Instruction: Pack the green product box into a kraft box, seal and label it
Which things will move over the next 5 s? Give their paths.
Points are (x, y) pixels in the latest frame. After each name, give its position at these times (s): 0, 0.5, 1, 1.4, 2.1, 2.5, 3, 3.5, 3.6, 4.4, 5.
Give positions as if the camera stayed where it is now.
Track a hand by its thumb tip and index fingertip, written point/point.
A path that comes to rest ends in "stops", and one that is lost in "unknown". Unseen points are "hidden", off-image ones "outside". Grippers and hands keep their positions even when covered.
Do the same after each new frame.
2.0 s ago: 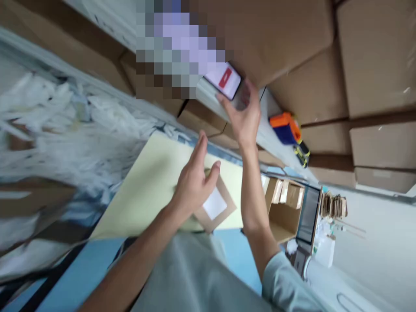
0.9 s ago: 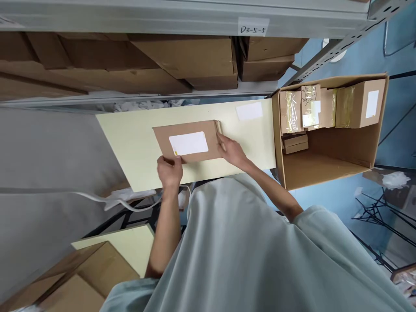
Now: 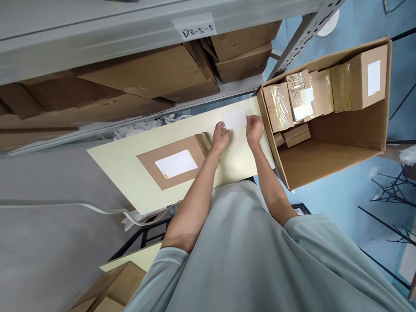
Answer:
white shipping label: (235, 117) (224, 123) (220, 126) (210, 174) (161, 194) (171, 185) (167, 229) (155, 221) (146, 222) (86, 210) (92, 201)
left hand: (233, 128)/(224, 120) (216, 119)/(215, 126) (212, 125)/(211, 129) (196, 170)/(190, 178) (184, 243)/(191, 226) (186, 240)/(193, 224) (185, 224)/(191, 218) (178, 225)/(190, 219) (171, 226)/(185, 220) (80, 202)/(79, 205) (45, 191)/(46, 194)
right hand: (249, 114)/(246, 118) (228, 125)/(224, 119) (230, 123)/(225, 114) (209, 155)/(215, 151) (158, 211)/(197, 197) (169, 205)/(194, 188) (179, 210)/(192, 192) (174, 225)/(185, 215) (167, 227)/(182, 214) (86, 221)/(110, 217) (96, 219)/(125, 207)

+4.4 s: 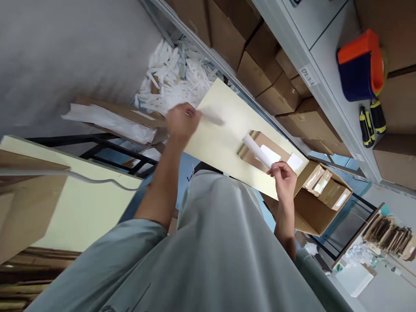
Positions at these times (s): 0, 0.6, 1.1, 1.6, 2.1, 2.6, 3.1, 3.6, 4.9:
white shipping label: (257, 151) (271, 153) (278, 171) (280, 188) (285, 184) (270, 169) (266, 157) (265, 156) (266, 153)
left hand: (196, 114)/(196, 115) (237, 114)/(237, 116) (275, 177)/(267, 178) (273, 192)/(270, 191) (266, 179)/(262, 171) (258, 164)/(256, 164) (255, 153)/(254, 154) (253, 150)/(252, 150) (263, 156)/(261, 142)
right hand: (274, 164)/(272, 169) (281, 169)/(276, 170) (273, 189)/(266, 187) (291, 184)/(286, 184) (294, 197)/(291, 199) (283, 172)/(281, 173) (277, 162)/(274, 161) (278, 162)/(273, 160) (261, 160)/(262, 148)

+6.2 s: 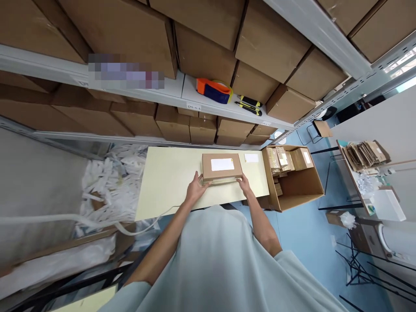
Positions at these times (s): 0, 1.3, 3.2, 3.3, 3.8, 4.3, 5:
small kraft box: (222, 166) (257, 180) (296, 153) stops
white shipping label: (222, 164) (260, 171) hidden hidden hidden hidden hidden
left hand: (212, 181)/(200, 169) (248, 181)/(236, 176) (300, 173)/(297, 171) (300, 180)/(295, 178) (283, 197)/(278, 197) outside unknown
right hand: (237, 175)/(235, 171) (271, 190)/(270, 185) (297, 159)/(292, 159) (297, 162)/(292, 162) (289, 191)/(283, 192) (225, 269)/(219, 255) unknown

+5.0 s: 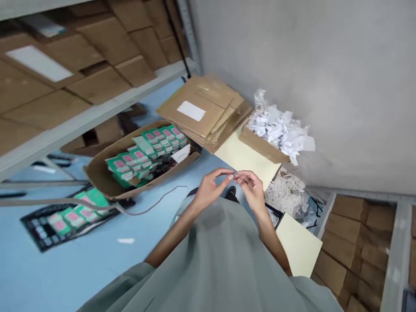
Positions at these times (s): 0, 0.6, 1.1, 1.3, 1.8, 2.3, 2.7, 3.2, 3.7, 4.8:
green product box: hidden (133, 156) (133, 156) (133, 156) (132, 159) (131, 163) (88, 159) (99, 158) (231, 262) (327, 308)
left hand: (232, 175)/(232, 174) (91, 150)/(118, 156) (57, 141)/(85, 151) (83, 148)/(103, 155) (132, 165)/(137, 166) (133, 170)/(134, 169) (88, 172)/(96, 170) (96, 152)/(111, 149) (226, 226)/(232, 223) (322, 294)/(312, 285)
right hand: (237, 179)/(236, 175) (90, 149)/(101, 148) (56, 144)/(71, 145) (87, 153)/(95, 153) (119, 153)/(122, 150) (120, 157)/(124, 156) (69, 148)/(73, 142) (75, 171)/(87, 141) (221, 309)/(245, 291) outside

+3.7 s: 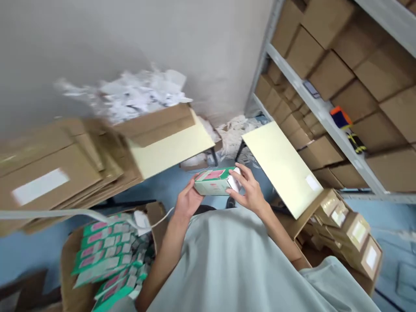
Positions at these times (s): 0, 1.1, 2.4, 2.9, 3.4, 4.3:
green product box: (216, 181) (284, 132) (295, 137) (295, 139) (293, 136) (292, 135)
left hand: (195, 179)/(198, 174) (276, 131)/(276, 136) (287, 140)/(284, 138) (283, 139)/(284, 143) (283, 139)/(281, 140) (279, 138)/(279, 140)
right hand: (225, 192)/(225, 172) (302, 128)/(298, 135) (309, 130)/(308, 136) stops

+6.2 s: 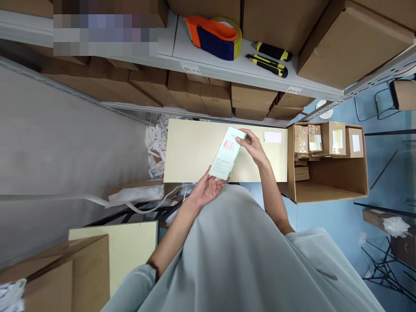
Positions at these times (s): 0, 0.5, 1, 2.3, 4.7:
green product box: (228, 153) (93, 173) (71, 161) (143, 134) outside
right hand: (234, 138)/(236, 132) (187, 184)/(186, 176) (157, 179)/(160, 170) (179, 121)/(182, 120) outside

